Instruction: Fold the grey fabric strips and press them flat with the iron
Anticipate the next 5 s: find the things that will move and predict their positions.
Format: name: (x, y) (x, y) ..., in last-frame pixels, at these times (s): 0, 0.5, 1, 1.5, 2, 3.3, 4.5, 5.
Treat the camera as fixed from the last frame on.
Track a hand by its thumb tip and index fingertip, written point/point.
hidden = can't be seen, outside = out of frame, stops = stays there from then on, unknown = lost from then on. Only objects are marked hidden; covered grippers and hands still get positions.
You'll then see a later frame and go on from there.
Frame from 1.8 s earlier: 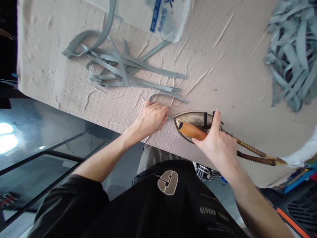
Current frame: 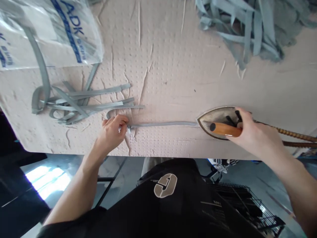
steam iron with wooden handle: (224, 124) (255, 109) (290, 92) stops
grey two-tailed fabric strip: (141, 125) (148, 122) (168, 119) (176, 117) (167, 120) (157, 117) (176, 95) (178, 94)
left hand: (124, 125)/(128, 123) (182, 125)/(183, 123) (199, 124)/(199, 125) (217, 113)/(214, 118) (214, 115)/(210, 120) (146, 113)/(149, 107) (165, 93)/(167, 91) (216, 111)/(223, 99)

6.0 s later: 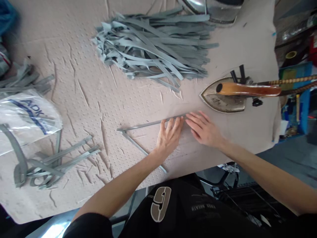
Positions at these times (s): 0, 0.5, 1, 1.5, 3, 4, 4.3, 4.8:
steam iron with wooden handle: (225, 95) (224, 98) (206, 113) (200, 114) (163, 127) (153, 132) (148, 136) (149, 135)
grey two-tailed fabric strip: (138, 127) (138, 127) (137, 126) (137, 127) (137, 137) (134, 146) (134, 149) (132, 147)
left hand: (177, 131)/(183, 118) (176, 130)/(183, 118) (176, 131)/(181, 118) (168, 134)/(173, 122) (133, 147)/(138, 141) (128, 148)/(132, 149) (126, 151)/(133, 150) (126, 152)/(132, 151)
right hand: (194, 129)/(186, 120) (226, 99)/(243, 74) (210, 118)/(219, 91) (205, 120)/(210, 89) (161, 136)/(163, 102) (152, 140)/(149, 107) (146, 146)/(141, 112) (150, 142)/(146, 111)

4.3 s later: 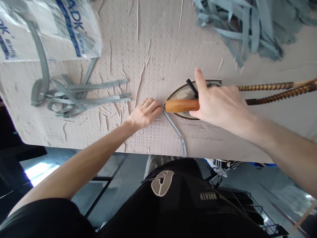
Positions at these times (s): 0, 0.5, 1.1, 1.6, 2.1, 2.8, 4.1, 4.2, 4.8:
steam iron with wooden handle: (190, 101) (190, 102) (183, 104) (206, 100) (205, 100) (266, 95) (249, 100) (248, 100) (214, 101)
grey two-tailed fabric strip: (165, 112) (163, 110) (158, 109) (164, 106) (163, 104) (196, 98) (171, 103) (172, 103) (177, 106)
left hand: (157, 111)/(162, 113) (156, 112)/(160, 114) (152, 110)/(157, 111) (152, 110)/(155, 112) (150, 110)/(155, 111) (184, 112)/(196, 101) (204, 114)/(213, 99) (203, 114)/(211, 100) (173, 121)/(178, 109)
right hand: (186, 110)/(198, 70) (191, 109)/(203, 71) (186, 105)/(190, 89) (208, 104)/(219, 77) (209, 103)/(215, 85) (280, 98)/(282, 81) (258, 104)/(285, 74) (255, 104)/(279, 75) (217, 107)/(228, 78)

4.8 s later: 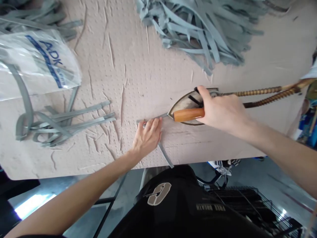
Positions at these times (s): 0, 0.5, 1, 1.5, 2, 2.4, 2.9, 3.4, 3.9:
steam iron with wooden handle: (193, 109) (176, 117) (165, 121) (157, 123) (162, 123) (168, 123) (166, 124) (153, 130) (205, 105)
grey two-tailed fabric strip: (161, 117) (152, 122) (151, 126) (151, 129) (150, 128) (151, 133) (150, 133) (157, 140) (152, 122)
left hand: (160, 132)/(163, 120) (146, 124)/(147, 122) (146, 123)/(146, 124) (146, 129)/(148, 128) (144, 131)/(150, 129) (146, 129)/(149, 132) (144, 132)/(147, 128) (140, 134)/(143, 127) (139, 132)/(141, 127)
right hand: (196, 114)/(200, 87) (185, 118)/(188, 86) (178, 121)/(179, 89) (176, 123)/(172, 91) (174, 123)/(174, 91) (171, 125)/(172, 90) (171, 124)/(174, 90) (164, 126)/(164, 98) (209, 107)/(218, 84)

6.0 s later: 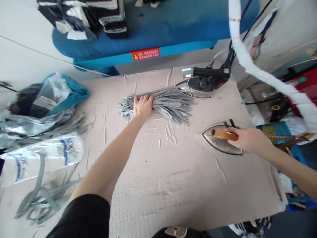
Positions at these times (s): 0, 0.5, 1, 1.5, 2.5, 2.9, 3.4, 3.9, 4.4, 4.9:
grey two-tailed fabric strip: (39, 182) (39, 182) (41, 188) outside outside outside outside (136, 168) stops
left hand: (154, 108)/(154, 97) (100, 158)/(104, 148) (37, 195)/(36, 190) outside outside outside outside (121, 171)/(124, 167) (169, 182)/(174, 169) (171, 182)/(175, 168)

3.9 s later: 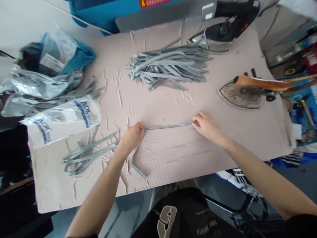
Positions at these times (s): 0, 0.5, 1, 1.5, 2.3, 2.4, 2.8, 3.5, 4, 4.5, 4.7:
steam iron with wooden handle: (241, 93) (241, 93) (241, 93) (239, 92) (214, 122) (214, 122) (209, 123) (197, 125) (180, 127) (174, 129) (175, 128)
grey two-tailed fabric strip: (154, 128) (156, 128) (156, 127) (155, 128) (155, 128) (156, 128) (154, 128) (148, 130) (155, 132) (149, 135) (150, 135)
left hand: (140, 130)/(142, 128) (187, 135)/(190, 125) (188, 137)/(191, 126) (188, 138)/(192, 126) (188, 137)/(193, 126) (188, 138)/(193, 126) (180, 139)/(185, 128) (164, 141)/(170, 132) (150, 140)/(156, 136) (145, 140)/(146, 142) (144, 138)/(146, 139)
right hand: (195, 123)/(193, 123) (193, 139)/(188, 128) (196, 139)/(190, 129) (238, 89)/(249, 71) (215, 125)/(225, 101) (214, 124)/(223, 102) (210, 128)/(217, 100) (197, 128)/(199, 108) (176, 132)/(178, 111) (168, 135)/(171, 108) (167, 134)/(174, 110)

